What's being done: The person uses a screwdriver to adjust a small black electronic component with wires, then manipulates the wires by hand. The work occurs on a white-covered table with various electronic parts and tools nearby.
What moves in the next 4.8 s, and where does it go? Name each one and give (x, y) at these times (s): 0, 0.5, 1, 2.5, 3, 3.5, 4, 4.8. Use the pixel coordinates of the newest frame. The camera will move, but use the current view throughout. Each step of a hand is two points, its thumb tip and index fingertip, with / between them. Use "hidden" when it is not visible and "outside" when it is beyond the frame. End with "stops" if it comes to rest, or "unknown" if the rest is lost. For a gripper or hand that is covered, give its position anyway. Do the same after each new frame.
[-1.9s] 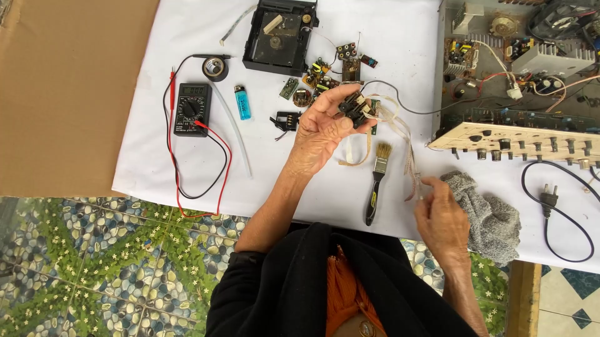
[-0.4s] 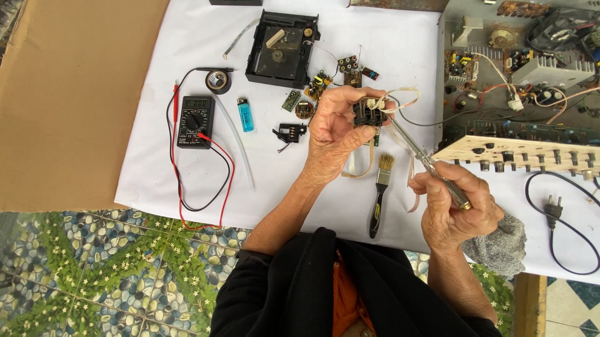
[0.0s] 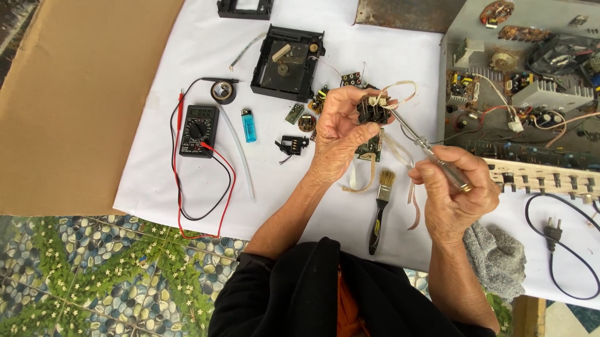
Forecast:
small black jack component: (373, 110) (374, 116) (375, 126) (359, 137) (361, 157) (368, 171) (370, 165) (364, 143)
clear-handled screwdriver: (430, 152) (442, 166) (441, 169) (414, 180) (440, 210) (454, 198) (409, 201) (410, 148)
ribbon wire with white connector: (409, 84) (409, 88) (410, 98) (396, 112) (402, 145) (409, 170) (386, 160) (375, 134)
left hand: (378, 126)/(364, 99) (378, 132)/(364, 104) (380, 143)/(363, 114) (373, 147)/(360, 115) (368, 171)/(364, 140) (373, 184)/(378, 156) (380, 181)/(379, 147) (380, 149)/(373, 123)
right hand: (426, 158)/(440, 152) (455, 185)/(470, 179) (452, 184)/(461, 175) (420, 194)/(434, 190) (442, 239)/(454, 230) (437, 191)/(436, 158) (381, 165)/(385, 169) (378, 130)/(378, 122)

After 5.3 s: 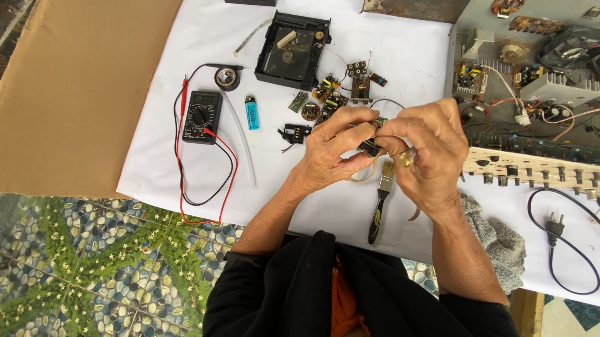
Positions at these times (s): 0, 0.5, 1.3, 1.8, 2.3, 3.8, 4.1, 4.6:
small black jack component: (371, 144) (374, 146) (381, 127) (378, 119) (373, 124) (356, 123) (360, 127) (354, 135)
clear-handled screwdriver: (407, 157) (408, 162) (402, 174) (396, 161) (383, 166) (422, 155) (414, 157) (445, 161)
ribbon wire with white connector: hidden hidden hidden hidden hidden (398, 128) (388, 134) (389, 142)
left hand: (380, 145)/(377, 134) (386, 145)/(380, 134) (375, 134)/(377, 117) (365, 122)/(369, 112) (359, 122)/(366, 119) (341, 117)/(349, 113) (346, 118)/(355, 107) (342, 127)/(351, 117)
right hand: (375, 131)/(379, 130) (378, 132)/(381, 134) (380, 141)/(379, 140) (372, 128)/(379, 132) (369, 134)/(374, 137) (428, 128)/(421, 134) (421, 129)/(412, 136) (409, 144)/(403, 147)

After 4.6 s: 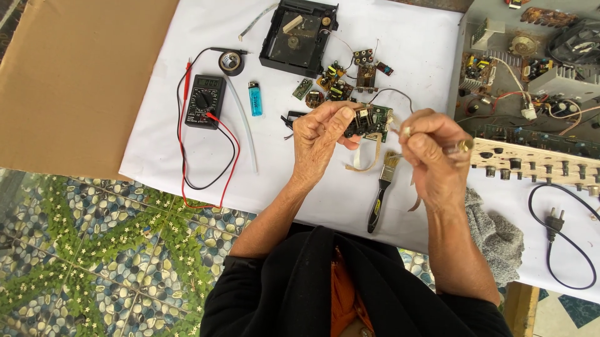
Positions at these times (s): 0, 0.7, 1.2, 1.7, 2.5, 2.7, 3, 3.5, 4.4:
small black jack component: (359, 122) (344, 124) (355, 127) (370, 130) (372, 134) (376, 138) (381, 143) (386, 141) (386, 122)
clear-handled screwdriver: (450, 150) (365, 168) (390, 157) (427, 169) (451, 184) (452, 194) (445, 189) (437, 184) (448, 146)
ribbon wire with white connector: (395, 125) (410, 130) stops
left hand: (347, 112)/(356, 103) (333, 108)/(343, 111) (344, 110)/(357, 114) (367, 146)/(366, 107) (371, 151)/(382, 121) (375, 155)/(387, 124) (379, 159)/(392, 127) (384, 158)/(396, 124) (385, 138)/(393, 104)
right hand: (414, 132)/(408, 135) (346, 161)/(346, 167) (359, 141)/(371, 116) (389, 142)/(393, 124) (433, 193)/(457, 168) (439, 203)/(454, 186) (436, 197)/(463, 189) (427, 194)/(453, 185) (444, 146)/(459, 138)

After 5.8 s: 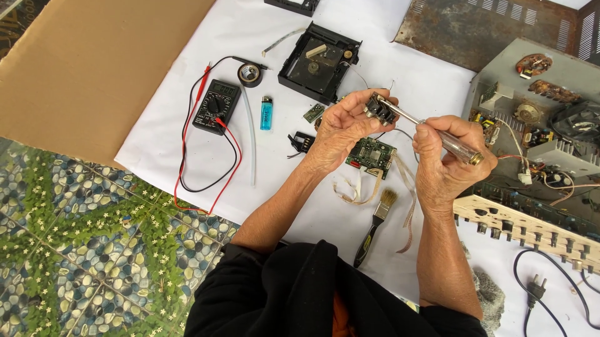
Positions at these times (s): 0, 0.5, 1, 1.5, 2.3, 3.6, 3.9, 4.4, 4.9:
small black jack component: (380, 109) (378, 113) (377, 117) (376, 120) (377, 121) (373, 126) stops
clear-handled screwdriver: (427, 129) (421, 137) (420, 140) (421, 145) (422, 147) (429, 156) stops
left hand: (378, 121)/(388, 95) (377, 126)/(387, 100) (374, 130)/(385, 102) (375, 132)/(386, 107) (375, 135)/(386, 106) (372, 141)/(381, 111) (370, 140)/(380, 111) stops
right hand: (424, 124)/(435, 122) (418, 133)/(430, 132) (417, 138)/(428, 137) (418, 142)/(430, 141) (418, 143)/(429, 144) (425, 154)/(438, 152) stops

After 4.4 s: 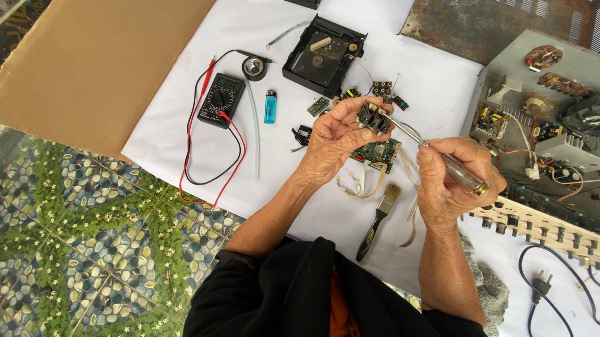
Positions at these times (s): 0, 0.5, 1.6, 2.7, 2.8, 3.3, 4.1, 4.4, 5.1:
small black jack component: (373, 118) (372, 119) (369, 120) (373, 119) (369, 116) (366, 123) (360, 137) (361, 146) (361, 148)
clear-handled screwdriver: (429, 148) (429, 148) (422, 155) (419, 149) (423, 150) (432, 148) (431, 158) (435, 165) (433, 169)
left hand: (372, 132)/(381, 102) (370, 134)/(378, 103) (368, 134)/(376, 105) (373, 132)/(377, 98) (370, 130)/(374, 96) (364, 137)/(376, 106) (357, 149)/(372, 119) (358, 159)/(375, 131) (360, 160)/(378, 134)
right hand: (427, 145)/(438, 145) (428, 146)/(438, 146) (419, 152)/(431, 151) (407, 144)/(424, 149) (414, 146)/(428, 148) (437, 144)/(444, 144) (432, 150)/(439, 151) (442, 161)/(448, 158) (431, 162)/(441, 166)

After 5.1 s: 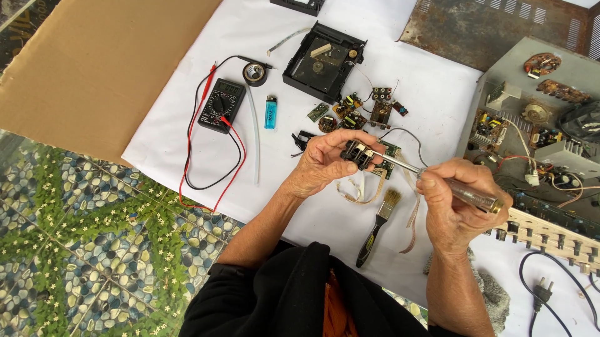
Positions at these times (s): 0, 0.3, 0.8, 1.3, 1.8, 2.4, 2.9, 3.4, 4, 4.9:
small black jack component: (357, 154) (354, 157) (358, 161) (358, 161) (361, 162) (358, 156) (362, 157) (365, 161) stops
clear-handled screwdriver: (428, 176) (446, 191) (431, 195) (422, 210) (420, 206) (396, 205) (409, 208) (399, 206) (400, 208) (426, 203)
left hand: (356, 167)/(374, 140) (353, 170)/(369, 145) (355, 173)/(377, 147) (358, 172)/(375, 144) (362, 174)/(375, 147) (364, 167)/(373, 143) (368, 170)/(378, 144) (374, 174)/(383, 148) stops
right hand: (427, 169)/(436, 173) (445, 200)/(456, 182) (431, 194)/(436, 189) (407, 204)/(426, 205) (407, 202)/(423, 204) (381, 198)/(393, 197) (393, 207)/(410, 207) (385, 203)/(398, 202) (385, 206)/(399, 206) (413, 195)/(428, 196)

